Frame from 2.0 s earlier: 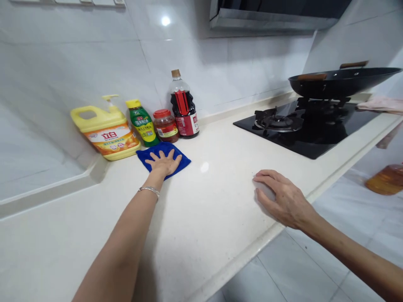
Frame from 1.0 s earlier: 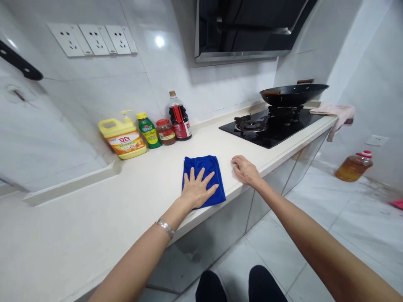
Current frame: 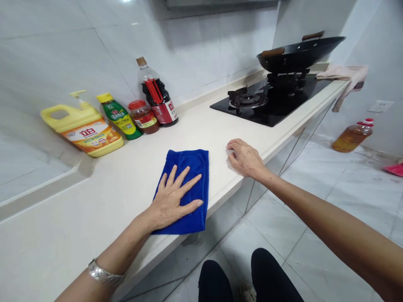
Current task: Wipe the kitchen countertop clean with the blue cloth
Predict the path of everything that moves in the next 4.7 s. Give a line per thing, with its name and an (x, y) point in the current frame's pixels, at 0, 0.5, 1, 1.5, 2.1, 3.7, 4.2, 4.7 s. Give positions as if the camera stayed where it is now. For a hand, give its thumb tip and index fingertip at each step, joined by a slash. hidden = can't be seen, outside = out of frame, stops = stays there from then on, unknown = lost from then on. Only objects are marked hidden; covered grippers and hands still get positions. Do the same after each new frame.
blue cloth: (181, 191) (172, 200) (171, 204) (170, 207) (168, 211) outside (135, 186) (190, 185)
left hand: (199, 201)/(198, 177) (184, 208)/(188, 187) unknown

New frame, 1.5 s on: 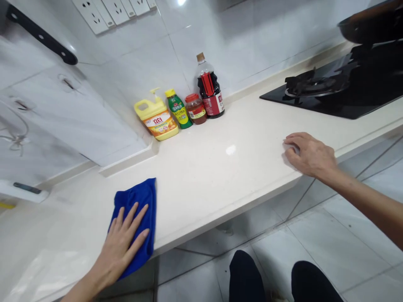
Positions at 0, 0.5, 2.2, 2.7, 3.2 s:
blue cloth: (219, 184) (218, 187) (96, 205) (189, 163) (238, 170)

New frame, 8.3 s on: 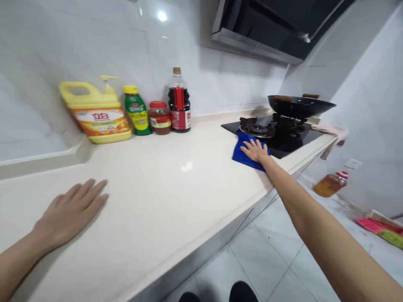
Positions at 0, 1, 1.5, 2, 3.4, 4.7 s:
blue cloth: (251, 152) (113, 275) (205, 213) (271, 169) (142, 203) (81, 252)
left hand: (99, 196)/(100, 184) (107, 195)/(106, 182) (107, 191)/(106, 180) (105, 189)/(103, 179) (136, 199)/(132, 173) (135, 238)/(133, 205)
right hand: (241, 145)/(244, 141) outside/(76, 264) (202, 237)/(194, 208) (276, 170)/(266, 162) (136, 187)/(127, 175) (185, 180)/(178, 174)

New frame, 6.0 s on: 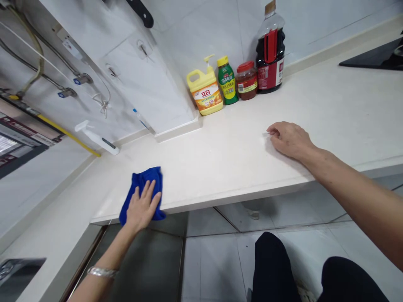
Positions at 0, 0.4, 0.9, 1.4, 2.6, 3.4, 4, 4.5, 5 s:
blue cloth: (144, 196) (196, 182) (207, 154) (166, 158) (101, 222) (184, 174) (227, 145) (224, 157) (184, 170)
left hand: (156, 195)/(152, 183) (218, 185)/(211, 165) (227, 153)/(221, 141) (179, 156)/(183, 150) (110, 212)/(109, 207) (200, 167)/(196, 157) (246, 135)/(235, 130) (246, 155)/(242, 143) (198, 172)/(191, 162)
right hand: (271, 137)/(265, 133) (272, 139)/(265, 139) (273, 141)/(265, 139) (281, 135)/(270, 138) (271, 137)/(265, 140) (268, 140)/(263, 140) (268, 136)/(261, 133) (275, 133)/(265, 135) (271, 137)/(264, 137)

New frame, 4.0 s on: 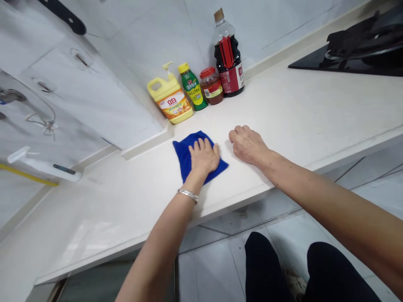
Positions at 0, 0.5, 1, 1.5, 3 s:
blue cloth: (199, 157) (196, 171) (155, 193) (166, 186) hidden
left hand: (216, 145)/(206, 140) (217, 167)/(213, 153) (171, 193)/(163, 181) (191, 178)/(175, 171) unknown

